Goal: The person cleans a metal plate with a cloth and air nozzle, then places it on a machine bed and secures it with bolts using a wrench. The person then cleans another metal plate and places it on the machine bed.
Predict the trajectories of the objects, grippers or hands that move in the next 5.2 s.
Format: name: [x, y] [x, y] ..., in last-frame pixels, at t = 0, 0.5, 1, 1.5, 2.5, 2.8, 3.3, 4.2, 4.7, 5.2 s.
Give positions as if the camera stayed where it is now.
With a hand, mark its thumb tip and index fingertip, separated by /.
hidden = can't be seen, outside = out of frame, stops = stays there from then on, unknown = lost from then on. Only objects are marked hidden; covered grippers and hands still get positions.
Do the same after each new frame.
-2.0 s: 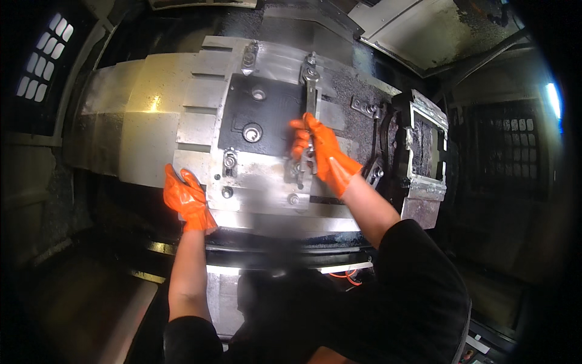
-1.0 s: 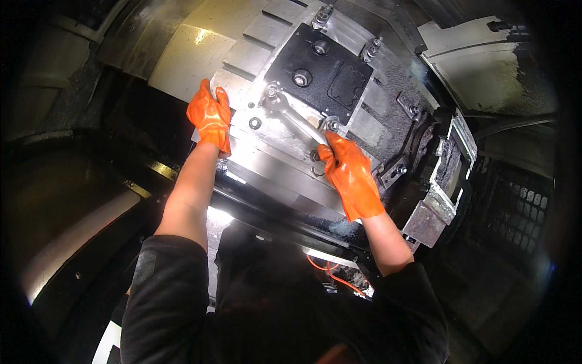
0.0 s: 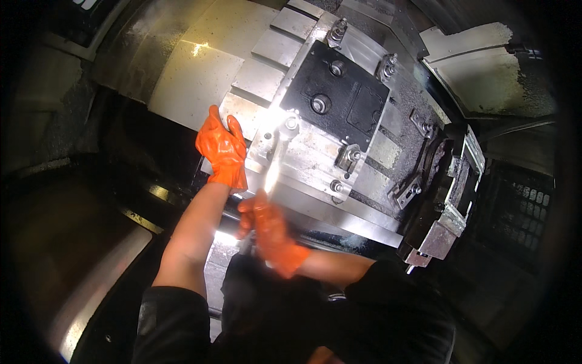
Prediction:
silver combination wrench: [271, 182] [337, 160] [361, 83] [381, 73] [311, 116] [349, 219] [365, 204] [336, 204] [303, 186] [348, 217]
right hand: [261, 195]/[244, 208] [345, 171]/[322, 192] [369, 86]/[355, 108] [387, 73]/[389, 97] [310, 126]/[288, 144] [349, 232]/[334, 249] [371, 215]/[359, 234] [336, 220]/[314, 233] [292, 187]/[267, 193] [350, 224]/[328, 240]

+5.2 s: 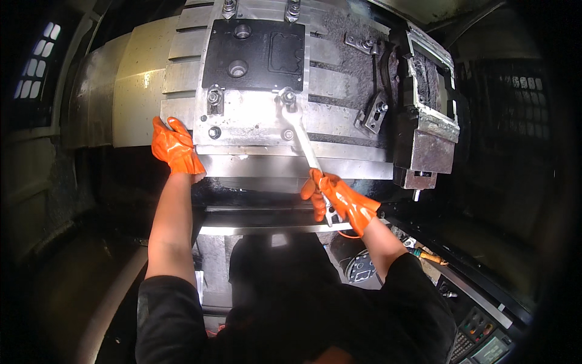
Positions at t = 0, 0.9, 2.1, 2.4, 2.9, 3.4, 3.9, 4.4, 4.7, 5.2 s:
silver combination wrench: [312, 162] [313, 150] [266, 33] [268, 31] [259, 36] [269, 145] [264, 130] [254, 139] [311, 74] [298, 49]
right hand: [314, 168]/[305, 194] [330, 163]/[324, 199] [276, 35]/[278, 61] [278, 30]/[280, 55] [266, 39]/[264, 63] [283, 157]/[291, 180] [272, 135]/[284, 162] [268, 148]/[274, 172] [313, 84]/[306, 108] [297, 49]/[284, 70]

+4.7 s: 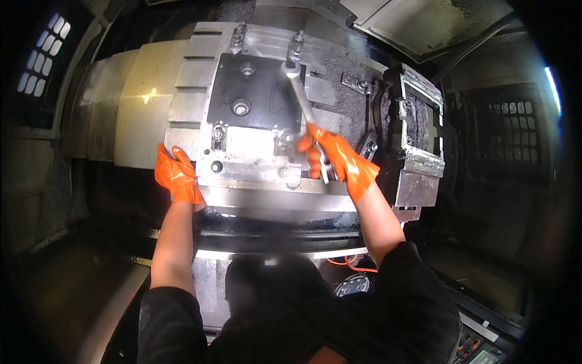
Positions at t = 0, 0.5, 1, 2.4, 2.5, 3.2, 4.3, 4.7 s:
silver combination wrench: [308, 116] [295, 94] [293, 99] [335, 81] [332, 84] [334, 79] [260, 181] [258, 184]
right hand: [309, 126]/[302, 147] [296, 90]/[283, 109] [288, 92]/[272, 108] [340, 78]/[351, 102] [337, 80]/[348, 104] [343, 81]/[337, 88] [272, 193]/[273, 223] [270, 191]/[272, 222]

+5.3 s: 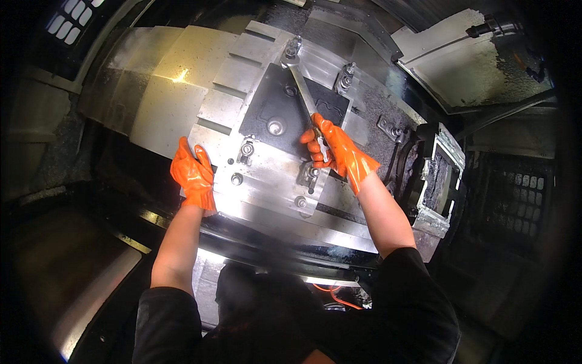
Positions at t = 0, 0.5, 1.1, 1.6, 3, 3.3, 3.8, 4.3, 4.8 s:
silver combination wrench: [310, 107] [304, 107] [317, 233] [313, 222] [311, 105] stops
yellow air blow gun with long nozzle: hidden hidden [393, 327] [393, 327] [393, 327] [393, 327] [406, 330] [337, 343] outside
left hand: [199, 146]/[185, 137] [203, 149]/[187, 140] [199, 143]/[185, 136] [197, 141]/[182, 134] [199, 138]/[187, 134] [199, 146]/[191, 139] [185, 233]/[189, 229] [179, 260]/[205, 235] [176, 227]/[203, 207]
right hand: [322, 115]/[306, 142] [314, 119]/[296, 146] [327, 255]/[310, 277] [323, 248]/[301, 267] [338, 198]/[353, 182] [356, 303]/[356, 302] [390, 306]/[389, 307] [327, 317]/[331, 309] [333, 360]/[332, 355]

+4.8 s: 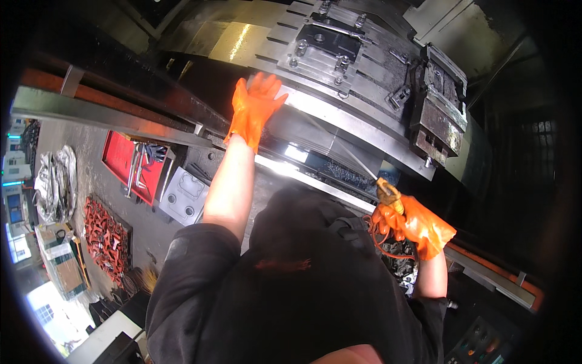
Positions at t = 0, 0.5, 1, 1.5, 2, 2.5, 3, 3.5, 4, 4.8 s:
yellow air blow gun with long nozzle: [386, 190] [390, 182] [472, 117] [472, 90] [491, 107] [501, 133] [499, 135] [485, 110] [470, 85] [294, 238]
left hand: [242, 81]/[265, 72] [245, 95]/[255, 85] [234, 204]/[232, 203] [239, 218]/[238, 215] [246, 222]/[244, 221] [249, 216]/[247, 214] [250, 209]/[249, 208] [245, 204]/[249, 208] [240, 202]/[245, 209] [186, 225]/[182, 215]
right hand: [380, 215]/[376, 222] [394, 198]/[387, 197] [457, 122]/[451, 136] [460, 91]/[456, 106] [482, 109]/[478, 119] [493, 138]/[492, 154] [489, 141]/[487, 161] [476, 115]/[474, 141] [459, 89]/[457, 105] [317, 227]/[332, 226]

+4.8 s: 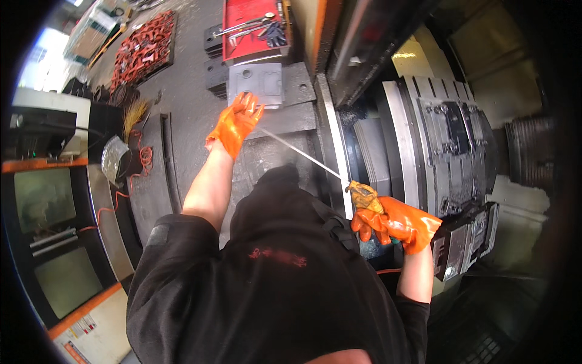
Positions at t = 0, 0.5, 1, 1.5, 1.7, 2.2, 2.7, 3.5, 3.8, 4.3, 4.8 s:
yellow air blow gun with long nozzle: [361, 194] [290, 119] [277, 124] [273, 133] [272, 127] [341, 240] [370, 324] [390, 323] [390, 323] hidden hidden
gray ribbed metal plate with two round holes: [257, 84] [257, 84] [263, 98] [263, 106] [262, 102] [260, 88] [269, 80] [414, 215] [448, 219] [477, 233] [478, 240]
left hand: [240, 100]/[245, 91] [236, 105]/[235, 103] [247, 112]/[246, 109] [241, 119]/[241, 121] [246, 113]/[245, 111] [248, 87]/[248, 85] [257, 72]/[262, 64] [385, 169]/[389, 170] [473, 203]/[474, 211] [480, 194]/[473, 193] [484, 221]/[478, 212]
right hand: [364, 208]/[363, 221] [296, 139]/[307, 152] [281, 142]/[292, 155] [273, 146]/[281, 166] [271, 146]/[278, 164] [332, 226]/[329, 220] [377, 312]/[374, 306] [398, 238]/[382, 236] [424, 223]/[409, 206] [470, 258]/[470, 257] [479, 258]/[469, 262]

